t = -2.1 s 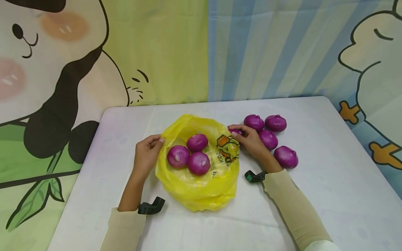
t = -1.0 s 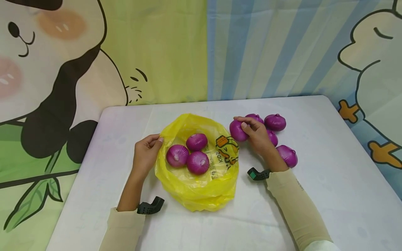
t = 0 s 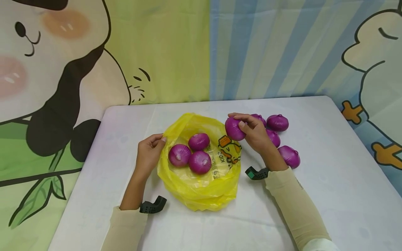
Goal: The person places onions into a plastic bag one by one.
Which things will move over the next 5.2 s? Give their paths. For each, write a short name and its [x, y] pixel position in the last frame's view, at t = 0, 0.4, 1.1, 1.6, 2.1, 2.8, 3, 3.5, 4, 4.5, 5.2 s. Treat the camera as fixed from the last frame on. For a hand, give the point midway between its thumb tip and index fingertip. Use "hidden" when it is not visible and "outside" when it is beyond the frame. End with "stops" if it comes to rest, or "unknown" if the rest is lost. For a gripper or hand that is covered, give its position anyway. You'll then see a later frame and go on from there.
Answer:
purple onion: [236, 128] [229, 129] [219, 130] [209, 136] [213, 148] [217, 151] stops
right hand: [236, 119] [230, 120] [217, 124] [203, 132] [200, 137] [201, 136] [202, 136] [208, 134] [212, 139] [222, 143] [242, 147]

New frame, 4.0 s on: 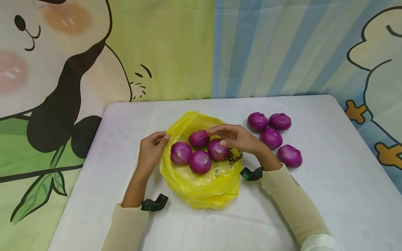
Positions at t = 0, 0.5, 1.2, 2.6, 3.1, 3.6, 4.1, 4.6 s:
right hand: [214, 138] [224, 141] [244, 146] [293, 144] [291, 145] [284, 152] [284, 152] [282, 149]

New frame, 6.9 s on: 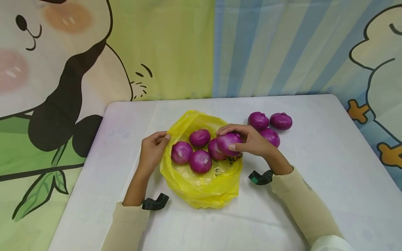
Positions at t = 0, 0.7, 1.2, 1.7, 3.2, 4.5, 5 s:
purple onion: [229, 144] [214, 142] [205, 141] [204, 141] [196, 137] [194, 143] [194, 143]
right hand: [223, 142] [206, 140] [199, 139] [197, 138] [186, 135] [206, 135] [219, 134]

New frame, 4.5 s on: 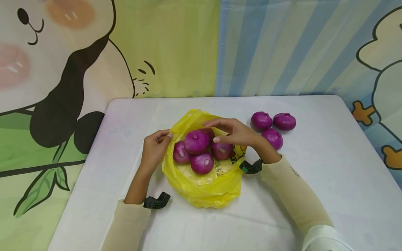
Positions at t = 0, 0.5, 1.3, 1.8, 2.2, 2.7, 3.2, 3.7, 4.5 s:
purple onion: [273, 139] [273, 139] [273, 139] [273, 139] [273, 139] [268, 143] [268, 143] [267, 140] [258, 134]
right hand: [209, 134] [222, 134] [247, 133] [265, 130] [269, 132] [263, 140] [262, 140] [261, 138] [251, 132]

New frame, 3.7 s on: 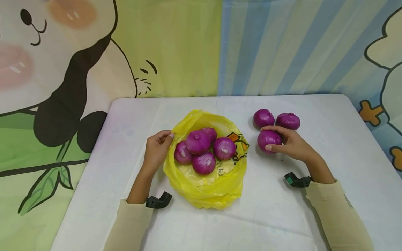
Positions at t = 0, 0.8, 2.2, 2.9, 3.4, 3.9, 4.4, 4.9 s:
purple onion: [269, 141] [260, 134] [217, 129] [212, 129] [215, 131] [218, 127] [227, 134] [227, 134]
right hand: [264, 138] [254, 132] [209, 126] [205, 126] [207, 128] [218, 126] [234, 121] [249, 118]

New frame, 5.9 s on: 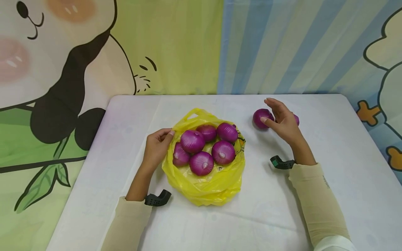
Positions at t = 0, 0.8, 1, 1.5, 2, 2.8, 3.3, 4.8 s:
purple onion: [263, 119] [263, 119] [263, 119] [261, 120] [259, 120] [249, 120] [238, 126] [200, 135]
right hand: [263, 109] [260, 108] [260, 109] [256, 115] [253, 116] [246, 116] [234, 124] [196, 134]

